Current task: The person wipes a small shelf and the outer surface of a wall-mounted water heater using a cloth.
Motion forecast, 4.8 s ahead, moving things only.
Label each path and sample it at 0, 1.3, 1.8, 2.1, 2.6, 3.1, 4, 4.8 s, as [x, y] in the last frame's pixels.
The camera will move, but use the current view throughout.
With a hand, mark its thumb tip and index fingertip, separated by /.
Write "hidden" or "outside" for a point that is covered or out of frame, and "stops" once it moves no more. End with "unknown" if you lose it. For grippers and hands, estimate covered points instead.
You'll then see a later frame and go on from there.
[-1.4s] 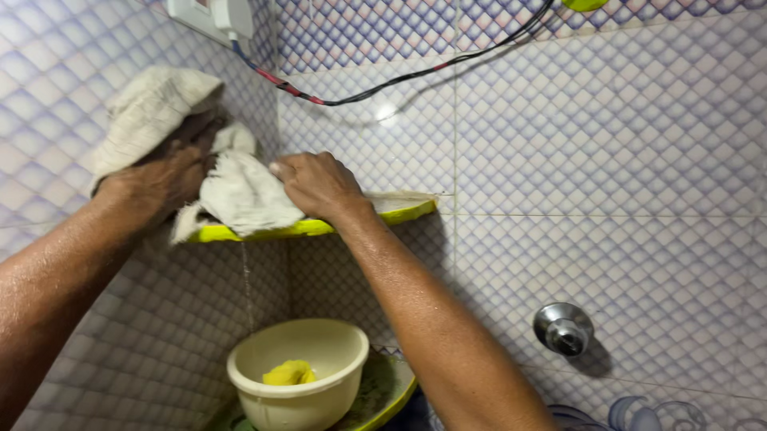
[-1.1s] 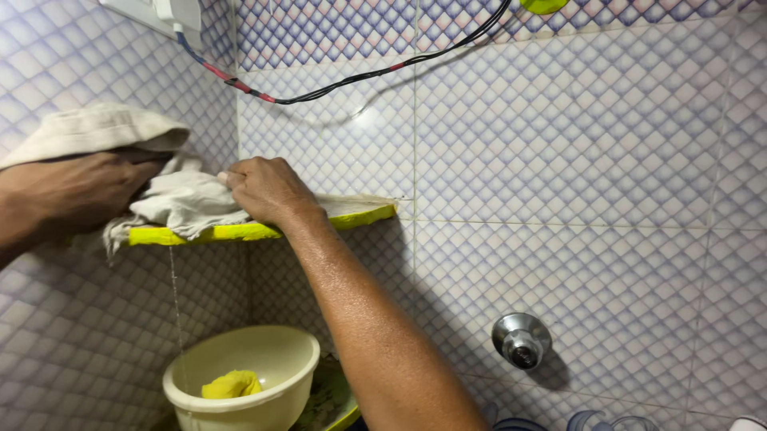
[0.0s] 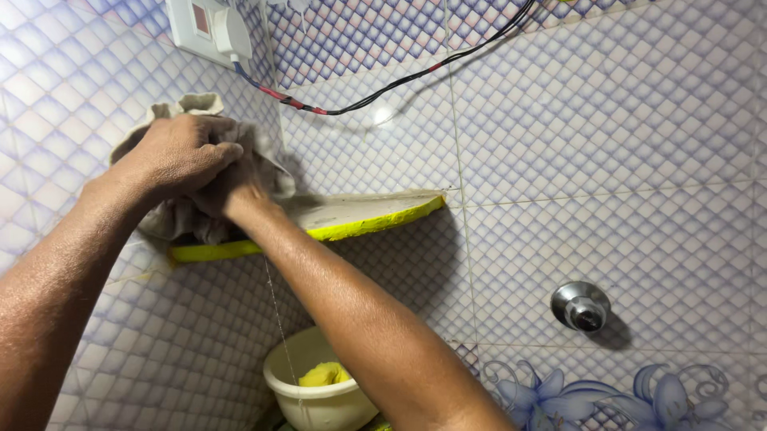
off-white cloth: [206, 162] [252, 147] [198, 143] [101, 121] [236, 116] [499, 146] [476, 121] [417, 87]
left hand: [229, 146]/[226, 127] [225, 140]/[229, 129] [177, 125]/[180, 107] [95, 145]/[66, 88] [139, 76]/[214, 79] [459, 155]/[452, 139] [520, 140]/[478, 118] [435, 91]/[403, 73]
right hand: [178, 182]/[215, 131] [234, 139]/[231, 133] [138, 190]/[144, 178] [110, 164]/[103, 156] [285, 157]/[270, 124] [440, 173]/[450, 143] [498, 95]/[483, 54] [512, 110]/[504, 73]

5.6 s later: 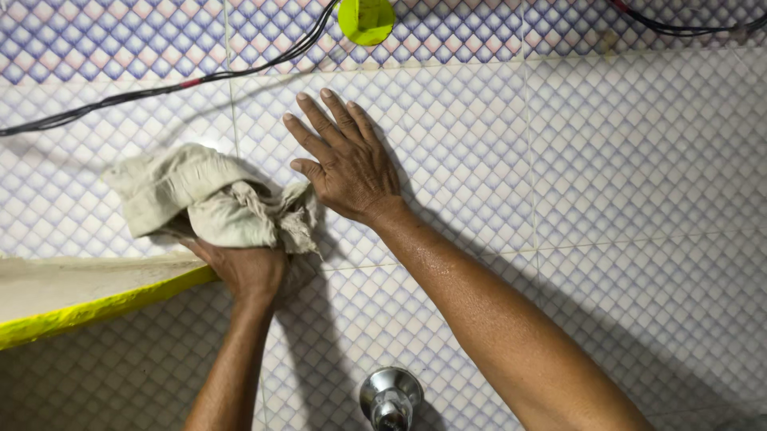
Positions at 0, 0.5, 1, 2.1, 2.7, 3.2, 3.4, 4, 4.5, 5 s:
off-white cloth: [213, 201] [211, 164] [222, 192] [326, 204] [277, 170] [278, 194] [304, 197] [395, 132] [474, 88] [476, 60]
left hand: [256, 187]/[192, 180] [226, 165]/[152, 178] [275, 191]/[232, 176] [350, 235]/[336, 202] [322, 197]/[297, 166] [214, 197]/[217, 156] [244, 181]/[253, 162] [329, 143]/[320, 103] [385, 142]/[367, 94] [379, 101]/[375, 81]
right hand: [291, 164]/[287, 115] [307, 166]/[298, 124] [301, 165]/[297, 126] [321, 156]/[315, 129] [295, 183]/[289, 146] [234, 233]/[260, 164] [306, 217]/[275, 190] [389, 176]/[386, 145] [465, 116]/[456, 88] [473, 91]/[481, 28]

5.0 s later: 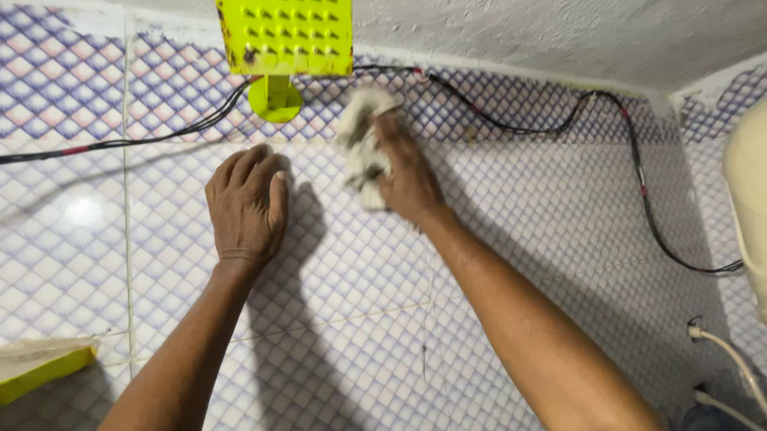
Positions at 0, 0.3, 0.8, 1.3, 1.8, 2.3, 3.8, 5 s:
off-white cloth: [369, 144] [315, 171] [293, 174] [342, 184] [366, 161] [353, 158] [384, 161] [223, 265]
left hand: [282, 175]/[278, 157] [289, 176]/[278, 146] [264, 166]/[248, 136] [320, 191]/[296, 145] [320, 192]/[299, 152] [313, 186]/[287, 148] [278, 209]/[259, 171] [178, 225]/[186, 193]
right hand: [369, 168]/[372, 120] [332, 209]/[309, 174] [305, 213]/[291, 188] [371, 212]/[349, 188] [386, 192]/[363, 168] [361, 191]/[351, 153] [365, 198]/[374, 181] [236, 301]/[227, 290]

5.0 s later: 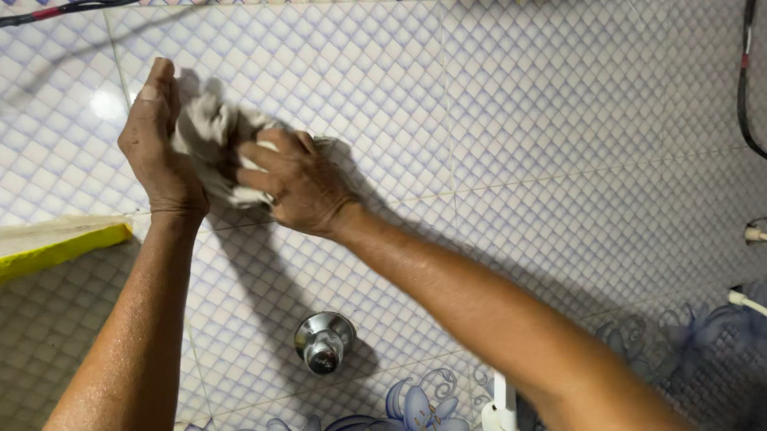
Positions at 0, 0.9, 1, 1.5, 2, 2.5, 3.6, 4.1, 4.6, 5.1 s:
off-white cloth: [228, 146] [300, 68] [211, 177] [203, 214] [222, 237] [242, 234] [466, 76] [513, 99] [474, 149] [452, 180]
left hand: [162, 93]/[171, 62] [199, 138]/[184, 93] [141, 127]/[149, 81] [115, 162]/[128, 126] [154, 204]/[161, 162] [179, 192]/[168, 154] [382, 103]/[363, 53] [392, 130]/[381, 78] [404, 141]/[397, 94] [406, 143]/[395, 94]
right hand: [247, 183]/[236, 172] [306, 137]/[291, 106] [246, 205]/[222, 206] [218, 243]/[221, 243] [229, 263]/[232, 258] [265, 260]/[256, 257] [465, 113]/[472, 89] [478, 122]/[492, 110] [452, 178]/[470, 165] [459, 226]/[456, 198]

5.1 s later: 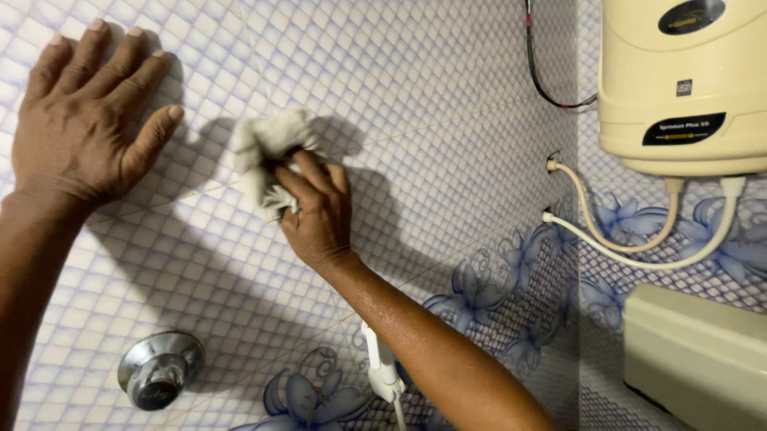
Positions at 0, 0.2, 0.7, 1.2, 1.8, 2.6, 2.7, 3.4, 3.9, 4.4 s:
off-white cloth: [273, 156] [296, 157] [263, 139] [309, 153] [295, 200] [287, 221] [296, 231] [373, 220] [331, 249] [305, 233]
left hand: [174, 116]/[156, 54] [204, 130]/[176, 42] [228, 143]/[203, 122] [235, 161]/[241, 148] [215, 166]/[213, 129] [227, 181]/[258, 180] [235, 178]/[273, 177] [284, 214]/[279, 174] [313, 211]/[312, 213] [280, 196]/[268, 182]
right hand: [293, 205]/[281, 175] [305, 161]/[299, 158] [312, 119]/[309, 110] [372, 144]/[347, 131] [344, 170]/[324, 162] [354, 184]/[334, 190] [365, 177]/[319, 202] [413, 175]/[377, 171] [360, 196]/[342, 189] [333, 196]/[311, 206]

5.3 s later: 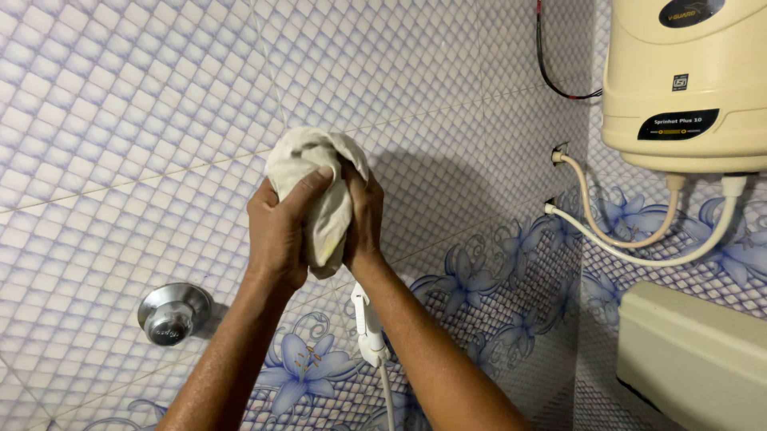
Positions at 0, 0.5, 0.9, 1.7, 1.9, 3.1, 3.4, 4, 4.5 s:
off-white cloth: [318, 186] [338, 161] [362, 113] [218, 104] [352, 62] [204, 65] [264, 69] [197, 5] [71, 100]
left hand: [322, 172]/[320, 159] [328, 163]/[302, 124] [213, 101]/[197, 45] unknown
right hand: [345, 170]/[339, 156] [362, 158]/[342, 146] [331, 125]/[372, 93] [262, 125]/[272, 86] [326, 94]/[338, 65] [239, 108]/[243, 86] [251, 103]/[247, 70] [202, 65]/[204, 25] [119, 133]/[106, 96]

